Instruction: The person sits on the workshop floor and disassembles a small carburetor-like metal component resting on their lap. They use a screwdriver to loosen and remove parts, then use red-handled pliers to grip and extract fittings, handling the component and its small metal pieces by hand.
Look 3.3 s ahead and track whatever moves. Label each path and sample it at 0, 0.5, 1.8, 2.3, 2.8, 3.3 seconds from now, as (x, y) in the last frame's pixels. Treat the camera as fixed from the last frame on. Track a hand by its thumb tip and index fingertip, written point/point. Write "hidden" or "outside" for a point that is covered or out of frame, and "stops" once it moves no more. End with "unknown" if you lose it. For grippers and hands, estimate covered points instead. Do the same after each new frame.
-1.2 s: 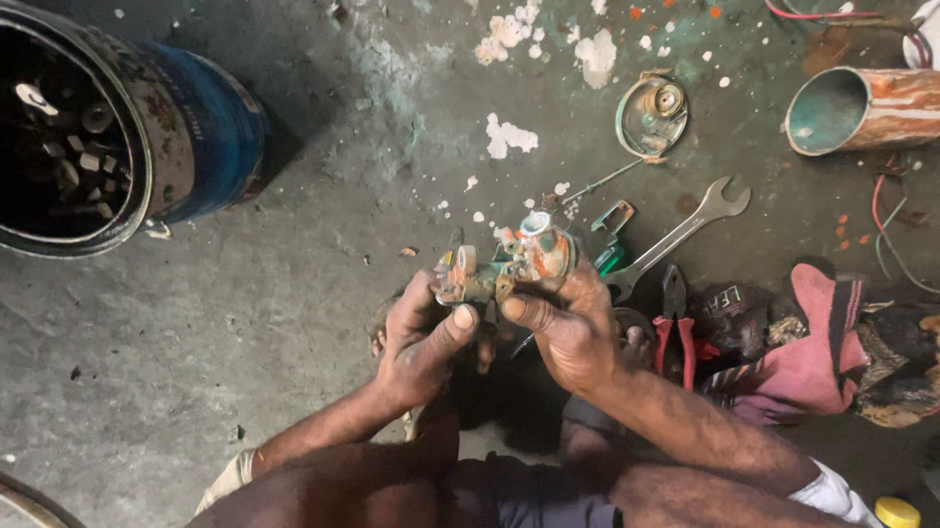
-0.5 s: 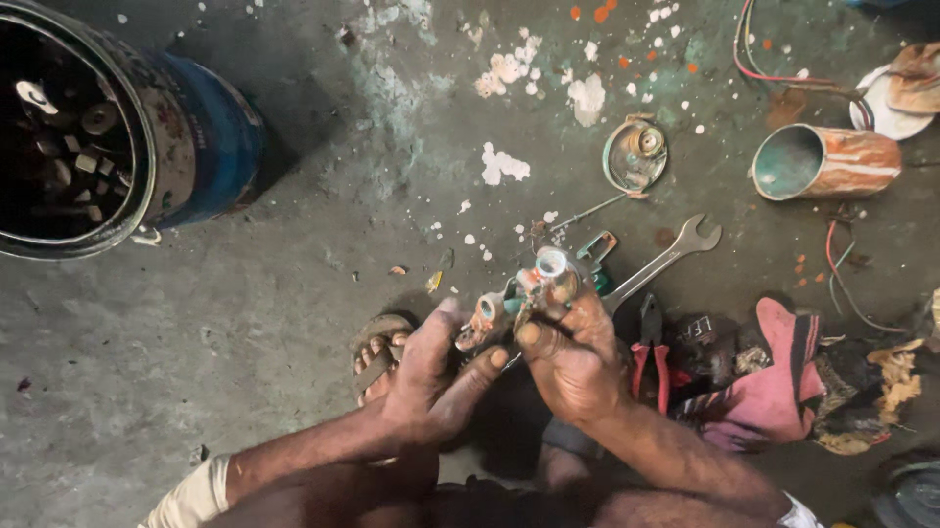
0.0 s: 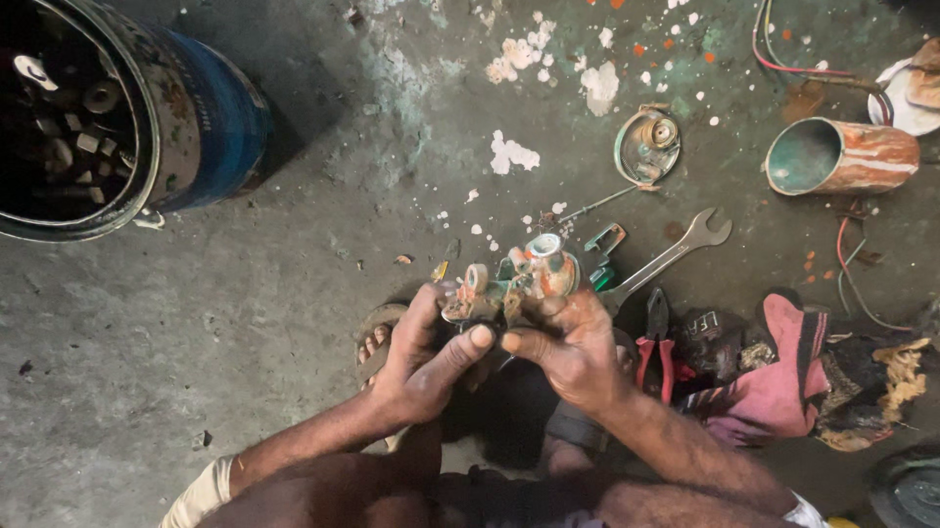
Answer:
paint-stained metal spray gun body with hose: (508, 286) (413, 186) (431, 189) (438, 177) stops
metal trigger lever with orange paint: (513, 305) (564, 325) (576, 344) (574, 312) (582, 212) (547, 173)
left hand: (478, 338)/(478, 314) (408, 243)/(388, 235) (456, 218)/(434, 217) (475, 181)/(454, 156) (395, 200)/(370, 176) (352, 243)/(332, 227)
right hand: (507, 343)/(516, 262) (566, 357)/(551, 298) (578, 383)/(585, 318) (583, 341)/(590, 293) (585, 232)/(599, 187) (541, 195)/(554, 143)

